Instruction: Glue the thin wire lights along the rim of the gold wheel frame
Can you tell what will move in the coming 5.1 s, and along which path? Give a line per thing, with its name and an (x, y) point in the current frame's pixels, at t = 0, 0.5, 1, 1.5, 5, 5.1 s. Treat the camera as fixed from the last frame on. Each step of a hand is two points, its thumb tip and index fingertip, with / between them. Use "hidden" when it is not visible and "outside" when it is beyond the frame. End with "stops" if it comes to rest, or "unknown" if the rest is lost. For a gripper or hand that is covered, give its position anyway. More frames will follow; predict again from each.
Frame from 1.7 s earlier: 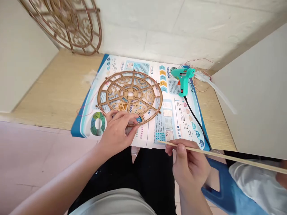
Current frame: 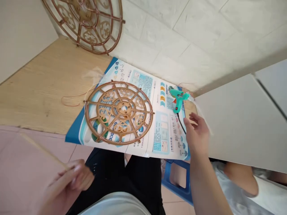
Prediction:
thin wooden stick: (53, 158) (70, 160) (98, 143) (99, 140) hidden hidden
teal hot glue gun: (179, 99) (202, 99) (162, 150) (154, 148) (145, 148) (143, 147)
left hand: (78, 162)/(72, 187) (95, 158)/(94, 183) (118, 144)/(122, 156) (121, 142)/(122, 154) unknown
right hand: (185, 116)/(190, 113) (187, 102)/(191, 107) (149, 154)/(153, 160) (145, 152)/(149, 155) (146, 155)/(144, 154) (145, 152)/(141, 154)

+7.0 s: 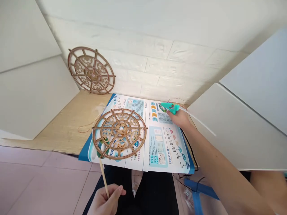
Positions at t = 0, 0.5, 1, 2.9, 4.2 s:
thin wooden stick: (105, 182) (111, 191) outside hidden (133, 153)
teal hot glue gun: (171, 107) (165, 108) stops
left hand: (120, 184)/(124, 196) (121, 193)/(126, 214) (122, 206)/outside (118, 154)/(115, 153) (116, 154)/(115, 156)
right hand: (166, 111)/(168, 109) (162, 113)/(165, 108) (185, 142)/(185, 142) unknown

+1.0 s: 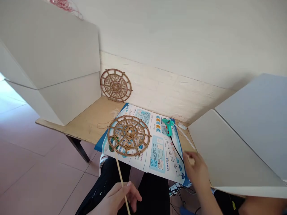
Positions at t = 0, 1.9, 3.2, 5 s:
thin wooden stick: (123, 188) hidden (140, 149) (139, 144)
left hand: (131, 178)/(139, 201) (126, 150)/(123, 149) (124, 151)/(123, 151) (124, 150)/(123, 151)

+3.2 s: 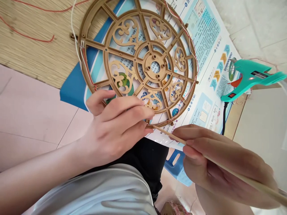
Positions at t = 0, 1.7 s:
thin wooden stick: (217, 162) (222, 146)
right hand: (178, 144)/(181, 154) (198, 133)/(189, 133)

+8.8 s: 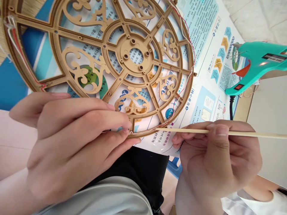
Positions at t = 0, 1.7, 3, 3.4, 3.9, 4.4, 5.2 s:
thin wooden stick: (222, 133) (234, 189) outside outside outside outside outside
left hand: (113, 140)/(125, 143) (137, 183)/(135, 166) outside outside unknown
right hand: (216, 125)/(211, 132) (233, 177)/(225, 192) outside outside outside outside outside

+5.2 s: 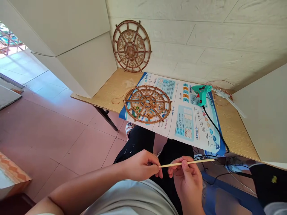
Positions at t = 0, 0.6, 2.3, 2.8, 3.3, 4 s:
thin wooden stick: (187, 163) (189, 155) (165, 145) (161, 144) (154, 151) (159, 158)
left hand: (157, 169)/(162, 182) (168, 160)/(172, 170) (147, 149)/(150, 147) (142, 149)/(144, 150) (140, 146)/(140, 150) (128, 117)/(134, 117)
right hand: (183, 159)/(179, 161) (189, 149)/(184, 152) unknown

